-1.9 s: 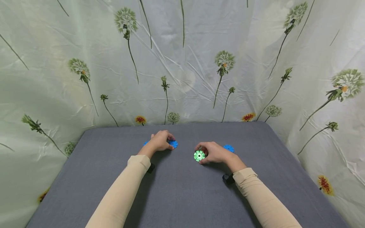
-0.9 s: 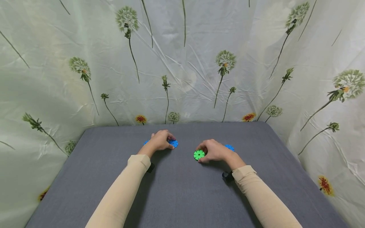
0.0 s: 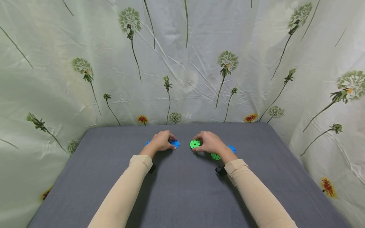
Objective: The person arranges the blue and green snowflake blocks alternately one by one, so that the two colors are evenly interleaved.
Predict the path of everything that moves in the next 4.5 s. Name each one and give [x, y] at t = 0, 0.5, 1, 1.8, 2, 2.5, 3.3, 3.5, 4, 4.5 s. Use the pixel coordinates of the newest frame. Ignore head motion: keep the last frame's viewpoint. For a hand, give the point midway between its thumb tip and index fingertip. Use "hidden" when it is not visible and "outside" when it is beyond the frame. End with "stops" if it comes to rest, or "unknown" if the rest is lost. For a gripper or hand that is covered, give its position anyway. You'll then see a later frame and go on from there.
green snowflake block: [195, 145] [192, 144] [189, 144] stops
right hand: [191, 147] [188, 145] [184, 146] stops

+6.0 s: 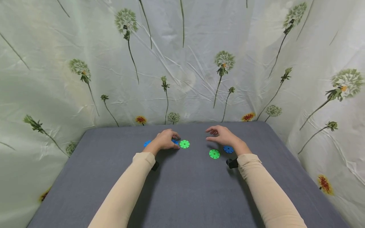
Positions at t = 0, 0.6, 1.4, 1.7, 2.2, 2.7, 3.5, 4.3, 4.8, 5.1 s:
blue snowflake block: [229, 149] [229, 149] [229, 148] [229, 148] [229, 149] [229, 148] [228, 148] [229, 148] [223, 142] [217, 139]
right hand: [205, 136] [222, 140] [226, 147] [226, 147] [226, 148] [227, 150] [227, 149] [227, 149] [221, 143] [215, 141]

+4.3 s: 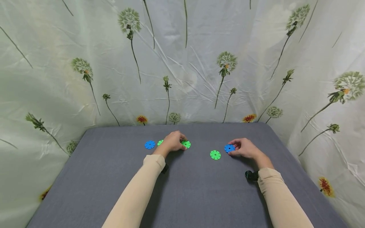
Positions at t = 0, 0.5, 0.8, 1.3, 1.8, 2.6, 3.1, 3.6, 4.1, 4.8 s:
blue snowflake block: [230, 149] [224, 143] [218, 140] [210, 140] [204, 142] [197, 144] stops
right hand: [228, 150] [222, 144] [216, 141] [209, 141] [202, 143] [194, 146] [194, 145] [194, 145] [199, 146] [210, 151]

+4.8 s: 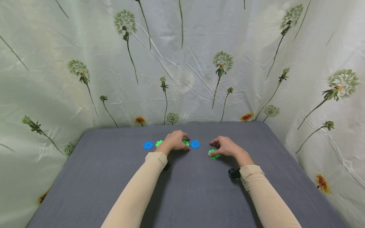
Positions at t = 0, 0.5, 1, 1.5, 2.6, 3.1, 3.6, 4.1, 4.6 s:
green snowflake block: [213, 154] [213, 154] [213, 153] [213, 153] [214, 152] [214, 152] [214, 151] [212, 147] [208, 144]

